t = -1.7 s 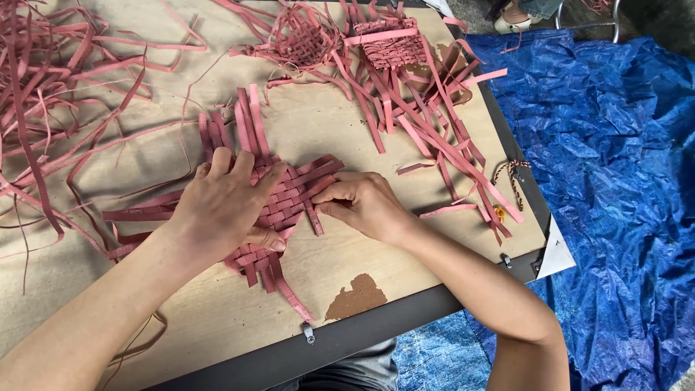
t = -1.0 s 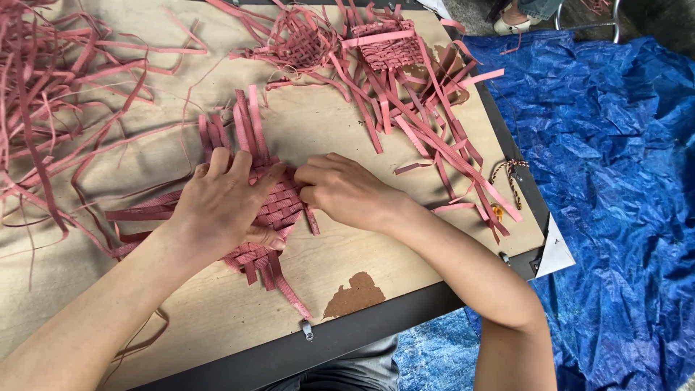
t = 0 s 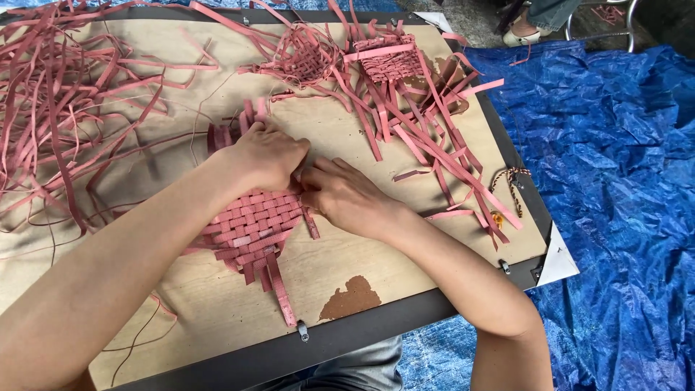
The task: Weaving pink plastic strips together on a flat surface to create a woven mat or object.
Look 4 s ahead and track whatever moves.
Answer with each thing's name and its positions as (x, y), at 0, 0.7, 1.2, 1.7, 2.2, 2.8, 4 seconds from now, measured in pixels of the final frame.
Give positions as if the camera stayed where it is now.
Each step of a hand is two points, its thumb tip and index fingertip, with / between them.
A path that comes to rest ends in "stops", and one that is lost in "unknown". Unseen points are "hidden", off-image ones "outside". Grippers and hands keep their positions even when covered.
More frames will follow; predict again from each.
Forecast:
pink woven strip mat: (248, 204) (225, 196) (189, 163) (174, 137) (181, 127) (190, 124) (174, 163)
left hand: (295, 181)/(295, 160) (297, 180)/(284, 169) (241, 95)/(239, 110) (203, 62)/(226, 53) (162, 52)/(180, 44) (195, 21)/(160, 52) (210, 88)/(185, 107)
right hand: (306, 208)/(305, 204) (302, 204)/(291, 155) (292, 145)/(349, 127) (284, 106)/(276, 124) (267, 89)/(264, 99) (247, 86)/(249, 64) (218, 119)/(221, 119)

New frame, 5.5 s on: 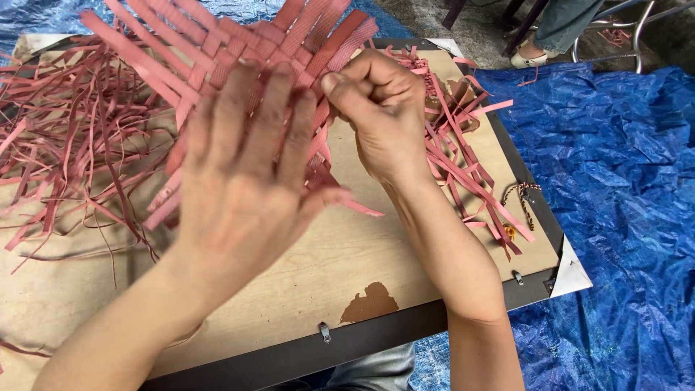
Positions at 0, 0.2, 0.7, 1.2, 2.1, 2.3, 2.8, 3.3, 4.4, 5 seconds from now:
pink woven strip mat: (250, 92) (262, 79) (254, 78) (279, 85) (275, 158) (274, 161) (270, 168) (272, 169) (276, 172) (261, 167)
left hand: (367, 197)/(303, 94) (304, 141)/(322, 94) (301, 144)/(313, 93) (288, 140)/(310, 89) (265, 150)/(277, 144) (261, 150)/(279, 131) (262, 151)/(291, 115) (262, 150)/(285, 127) (273, 153)/(290, 137) (259, 135)/(275, 122)
right hand: (324, 78)/(336, 92) (347, 60)/(359, 75) (331, 68)/(351, 91) (336, 72)/(332, 51) (319, 97)/(326, 107) (318, 117)/(322, 112) (316, 118)/(322, 123) (313, 121)/(331, 132) (322, 131)/(338, 134) (295, 114)/(319, 118)

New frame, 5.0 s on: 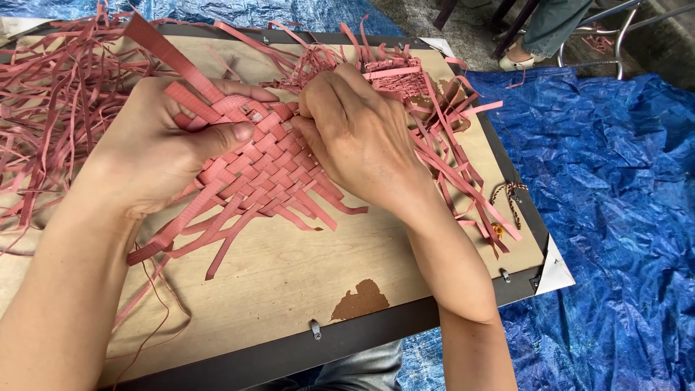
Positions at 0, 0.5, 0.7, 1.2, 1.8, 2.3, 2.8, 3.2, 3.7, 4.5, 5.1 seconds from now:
pink woven strip mat: (258, 161) (255, 156) (254, 146) (288, 141) (275, 139) (273, 133) (279, 128) (277, 137) (269, 129) (276, 141) (283, 161)
left hand: (258, 128)/(273, 116) (248, 147)/(199, 161) (267, 168)/(280, 139) (284, 140)/(279, 102) (284, 143)/(283, 113) (282, 126)/(266, 128) (283, 134)/(254, 149) (289, 136)/(286, 119) (284, 125)/(279, 96) (286, 139)/(288, 113) (283, 164)/(289, 140)
right hand: (295, 108)/(319, 113) (304, 122)/(330, 125) (310, 115)/(337, 121) (318, 106)/(353, 106) (310, 100)/(344, 111) (307, 99)/(337, 106) (317, 105)/(345, 115) (308, 112)/(341, 115) (322, 100)/(329, 111) (327, 117)/(320, 99) (314, 137)/(330, 135)

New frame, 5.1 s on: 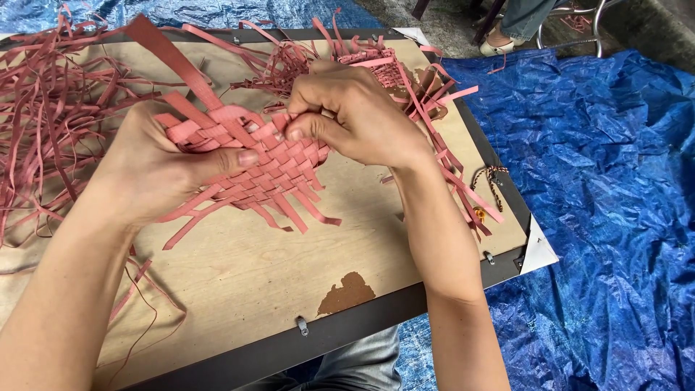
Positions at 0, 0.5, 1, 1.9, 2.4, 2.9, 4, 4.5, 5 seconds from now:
pink woven strip mat: (252, 159) (225, 129) (187, 61) (257, 63) (218, 131) (231, 157) (234, 164) (229, 160) (222, 160)
left hand: (253, 162)/(257, 138) (226, 134)/(218, 111) (253, 81)/(230, 73) (204, 99)/(143, 43) (196, 75)/(164, 60) (214, 110)/(191, 127) (223, 121)/(229, 100) (219, 117)/(210, 116) (220, 116)/(210, 114)
right hand: (280, 132)/(298, 129) (315, 96)/(304, 57) (352, 24)/outside (317, 38)/(331, 46) (251, 95)/(247, 79) (253, 105)/(248, 107) (241, 109)/(248, 113) (242, 97)/(244, 78) (233, 98)/(230, 85)

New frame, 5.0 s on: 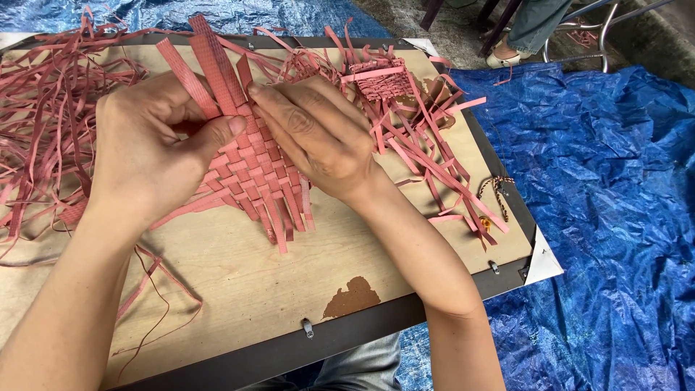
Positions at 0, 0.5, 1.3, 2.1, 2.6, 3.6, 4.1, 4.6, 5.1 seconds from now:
pink woven strip mat: (243, 163) (239, 164) (234, 162) (245, 172) (253, 171) (259, 176) (265, 184) (255, 185) (249, 178)
left hand: (242, 121)/(233, 118) (241, 118)/(228, 126) (231, 121)/(229, 118) (249, 126)/(253, 110) (238, 121)/(199, 151) (254, 128)/(239, 124) (254, 111)/(225, 137) (233, 109)/(212, 119) (225, 105)/(216, 78)
right hand: (258, 104)/(259, 92) (258, 108)/(249, 84) (255, 113)/(245, 66) (252, 123)/(247, 87) (261, 108)/(256, 94) (265, 119)/(262, 101) (271, 111)/(264, 111) (255, 137)/(243, 114) (248, 150)/(248, 102)

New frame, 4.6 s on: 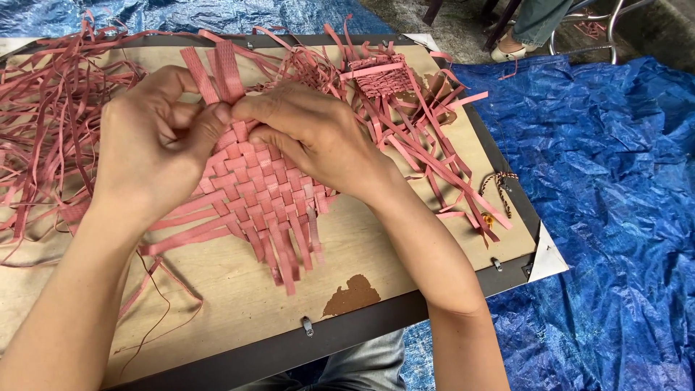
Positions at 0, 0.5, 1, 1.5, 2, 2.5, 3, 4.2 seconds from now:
pink woven strip mat: (250, 182) (243, 176) (253, 176) (261, 178) (280, 180) (287, 182) (285, 188) (308, 188)
left hand: (227, 107)/(206, 117) (218, 104)/(209, 76) (212, 105)/(205, 132) (212, 110)/(214, 115) (243, 132)/(243, 127) (250, 137)/(245, 124) (246, 134)/(244, 145) (263, 130)/(266, 137)
right hand: (249, 135)/(235, 112) (243, 148)/(241, 100) (242, 136)/(248, 114) (248, 111)/(259, 113) (264, 102)/(275, 109) (260, 115)/(276, 118) (265, 163)/(265, 120) (278, 128)/(284, 121)

